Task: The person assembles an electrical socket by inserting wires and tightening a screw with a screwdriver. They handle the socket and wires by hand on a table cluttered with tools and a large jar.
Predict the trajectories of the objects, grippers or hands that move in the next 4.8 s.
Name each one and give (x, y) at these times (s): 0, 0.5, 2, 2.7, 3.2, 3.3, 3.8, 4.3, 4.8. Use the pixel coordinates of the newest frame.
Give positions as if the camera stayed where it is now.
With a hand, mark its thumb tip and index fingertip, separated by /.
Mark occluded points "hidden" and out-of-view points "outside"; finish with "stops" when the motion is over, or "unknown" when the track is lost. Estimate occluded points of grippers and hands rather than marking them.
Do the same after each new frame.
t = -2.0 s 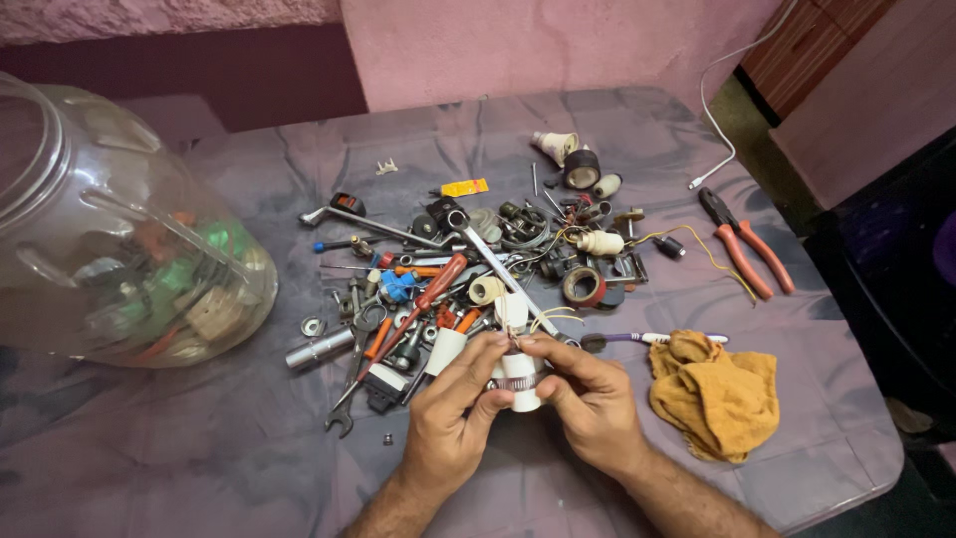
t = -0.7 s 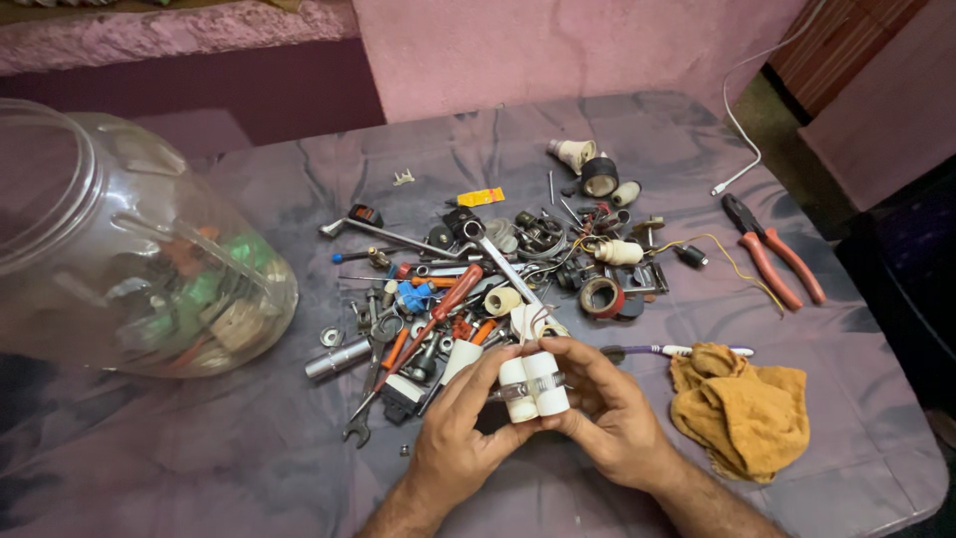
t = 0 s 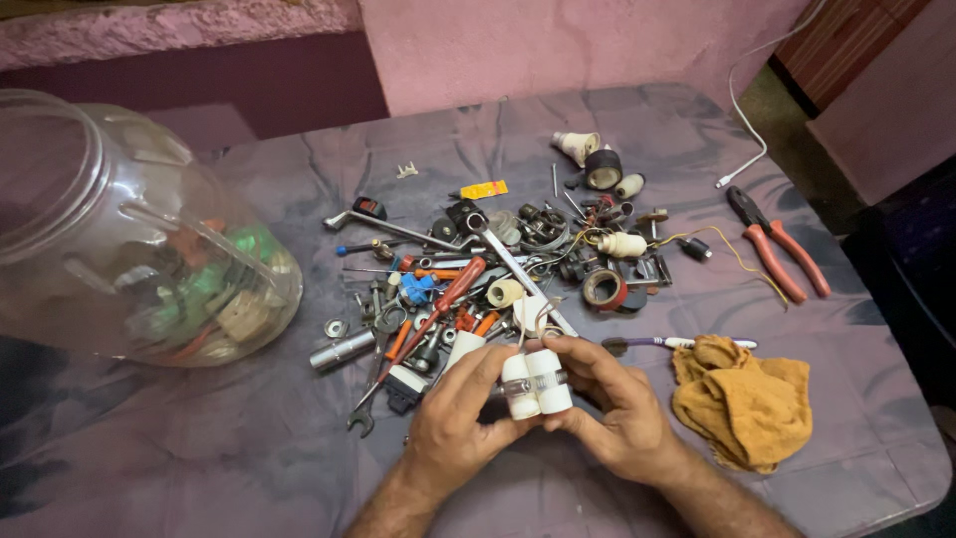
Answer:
white capacitor bundle with hose clamp and wires: (535, 384) (534, 383) (534, 395) (528, 387) (523, 373) (524, 375) (528, 390) (520, 395) (537, 421)
left hand: (539, 419)/(513, 348) (539, 427)/(515, 346) (535, 430)/(520, 357) (532, 426)/(513, 352) (530, 406)/(518, 355) (529, 402)/(519, 354) (535, 421)/(521, 362) (520, 395)/(521, 365) (539, 414)/(544, 382)
right hand: (551, 413)/(550, 342) (547, 413)/(554, 344) (555, 427)/(560, 357) (555, 425)/(564, 343) (545, 410)/(541, 345) (539, 410)/(536, 342) (544, 433)/(539, 362) (532, 447)/(537, 354) (532, 454)/(525, 376)

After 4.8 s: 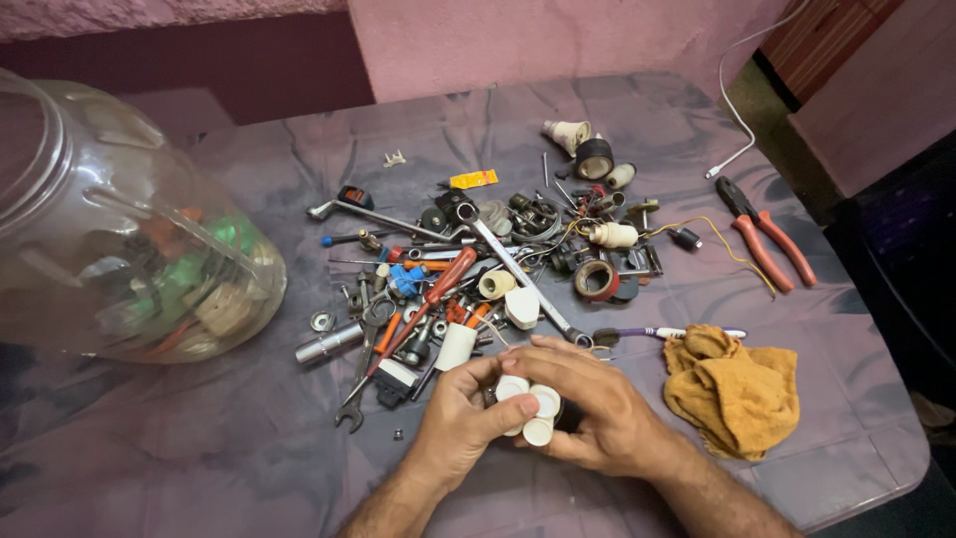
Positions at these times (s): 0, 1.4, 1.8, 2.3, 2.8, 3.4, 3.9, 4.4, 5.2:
white capacitor bundle with hose clamp and wires: (527, 408) (526, 402) (505, 369) (508, 381) (519, 362) (511, 362) (502, 353) (514, 370) (560, 408)
left hand: (529, 401)/(533, 369) (526, 392)/(532, 369) (492, 362)/(513, 347) (510, 376)/(518, 358) (517, 381)/(508, 333) (520, 382)/(511, 343) (525, 378)/(488, 328) (537, 392)/(493, 336) (431, 372)/(518, 328)
right hand: (522, 441)/(515, 363) (519, 445)/(514, 364) (530, 408)/(538, 334) (529, 415)/(532, 348) (522, 406)/(527, 348) (532, 394)/(523, 357) (542, 405)/(525, 345) (534, 382)/(524, 328) (555, 347)/(542, 380)

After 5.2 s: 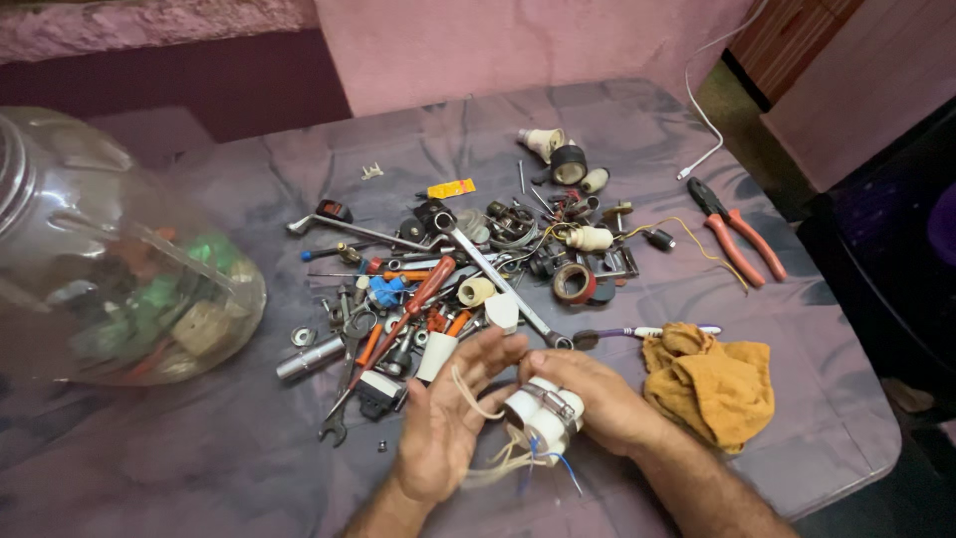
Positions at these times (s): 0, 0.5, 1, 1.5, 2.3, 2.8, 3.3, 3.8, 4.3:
white capacitor bundle with hose clamp and wires: (544, 414) (531, 399) (492, 380) (481, 392) (485, 404) (485, 410) stops
black-handled screwdriver: hidden hidden (562, 380) (586, 363) (570, 398) (563, 399) (553, 400) (563, 408) (568, 409)
left hand: (410, 383)/(498, 336) (530, 436)/(527, 359) (489, 383)/(490, 347) (481, 389)/(490, 367) (488, 387)/(496, 378) (489, 389)/(503, 383) (491, 393)/(507, 388) (494, 393)/(507, 391) (499, 393)/(513, 389)
right hand: (536, 353)/(525, 386) (549, 342)/(533, 367) (547, 402)/(564, 363) (583, 376)/(578, 345) (574, 406)/(555, 396) (576, 414)/(548, 392) (575, 419)/(546, 395) (560, 425)/(552, 397) (569, 425)/(551, 405)

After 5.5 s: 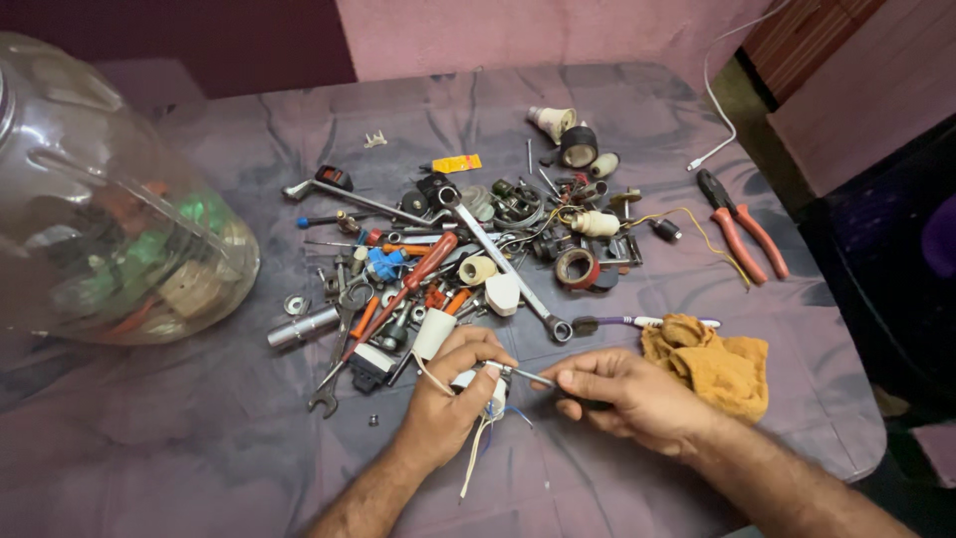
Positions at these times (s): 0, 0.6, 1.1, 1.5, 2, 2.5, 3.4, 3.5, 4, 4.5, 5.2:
right hand: (562, 374)/(545, 393) (556, 402)/(549, 377) (559, 379)/(542, 406) (561, 411)/(553, 391) (561, 404)/(545, 376) (564, 381)/(543, 397) (555, 401)/(533, 378) (560, 394)/(532, 389) (548, 412)/(532, 374) (557, 410)/(533, 368) (549, 399)/(529, 371)

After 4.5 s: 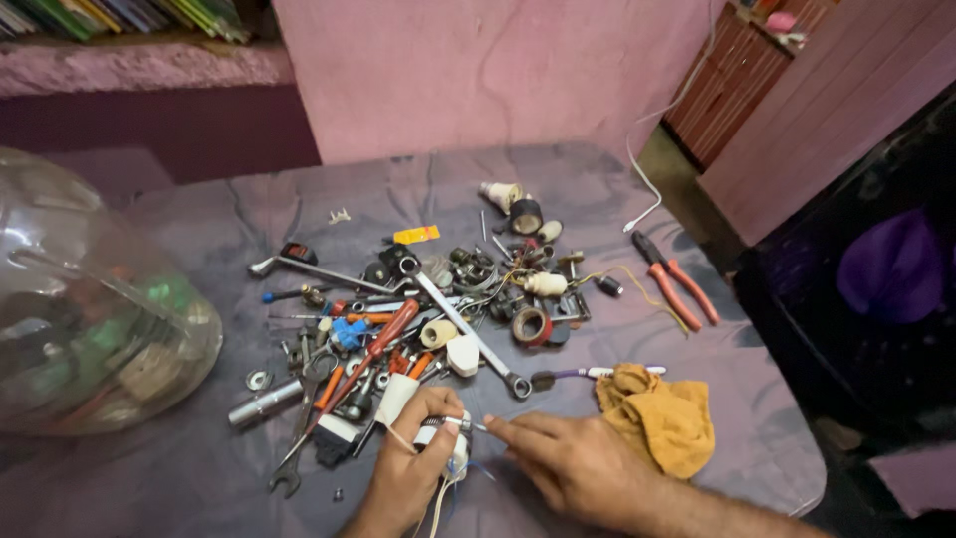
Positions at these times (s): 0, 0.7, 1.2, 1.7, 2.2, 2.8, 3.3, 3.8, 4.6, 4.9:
black-handled screwdriver: (508, 438) (524, 442) (501, 431) (518, 439) (522, 446) (519, 450) (513, 452) (524, 455) stops
left hand: (453, 427)/(455, 422) (456, 428)/(457, 421) (452, 432)/(454, 424) (459, 426)/(459, 420) (456, 430)/(473, 425) (467, 437)/(467, 431) stops
right hand: (518, 465)/(492, 425) (512, 455)/(492, 429) (511, 447)/(488, 420) (515, 435)/(491, 436) (508, 457)/(489, 426) (509, 463)/(490, 431) (508, 464)/(490, 434) (520, 447)/(491, 448) (517, 467)/(503, 443) (512, 459)/(493, 454)

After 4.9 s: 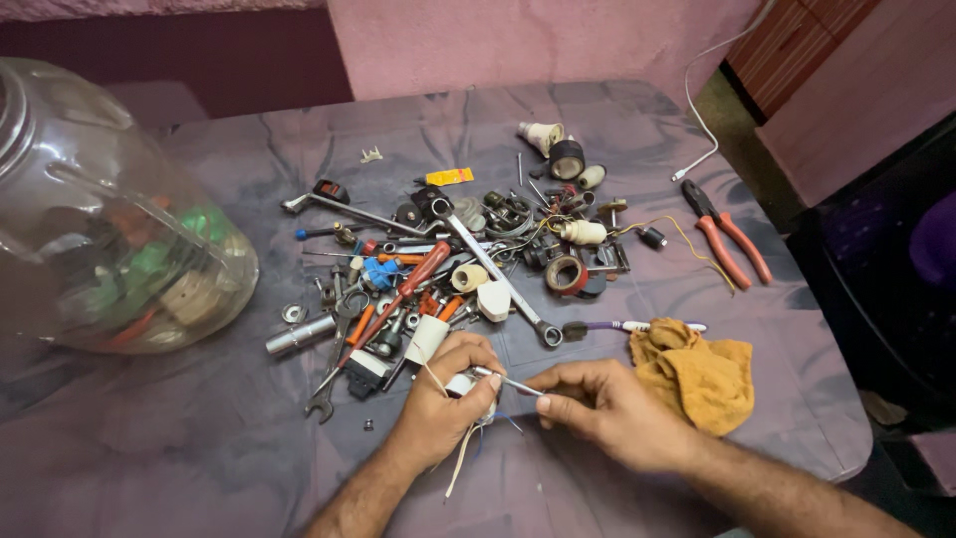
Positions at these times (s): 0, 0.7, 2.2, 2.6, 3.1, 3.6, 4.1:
white capacitor bundle with hose clamp and wires: (472, 393) (472, 394) (471, 388) (480, 382) (496, 371) (502, 363) (499, 352)
black-handled screwdriver: (548, 398) (544, 400) (550, 392) (544, 341) (539, 327) (535, 334) (539, 337)
left hand: (494, 384)/(496, 376) (499, 390)/(497, 382) (494, 376)/(494, 371) (476, 372)/(485, 348) (488, 366)/(493, 337) (486, 363)/(484, 325) (506, 389)/(481, 322)
right hand: (539, 405)/(519, 399) (542, 418)/(534, 388) (537, 402)/(521, 396) (524, 363)/(523, 339) (518, 344)/(514, 331) (519, 357)/(514, 322) (519, 394)/(518, 314)

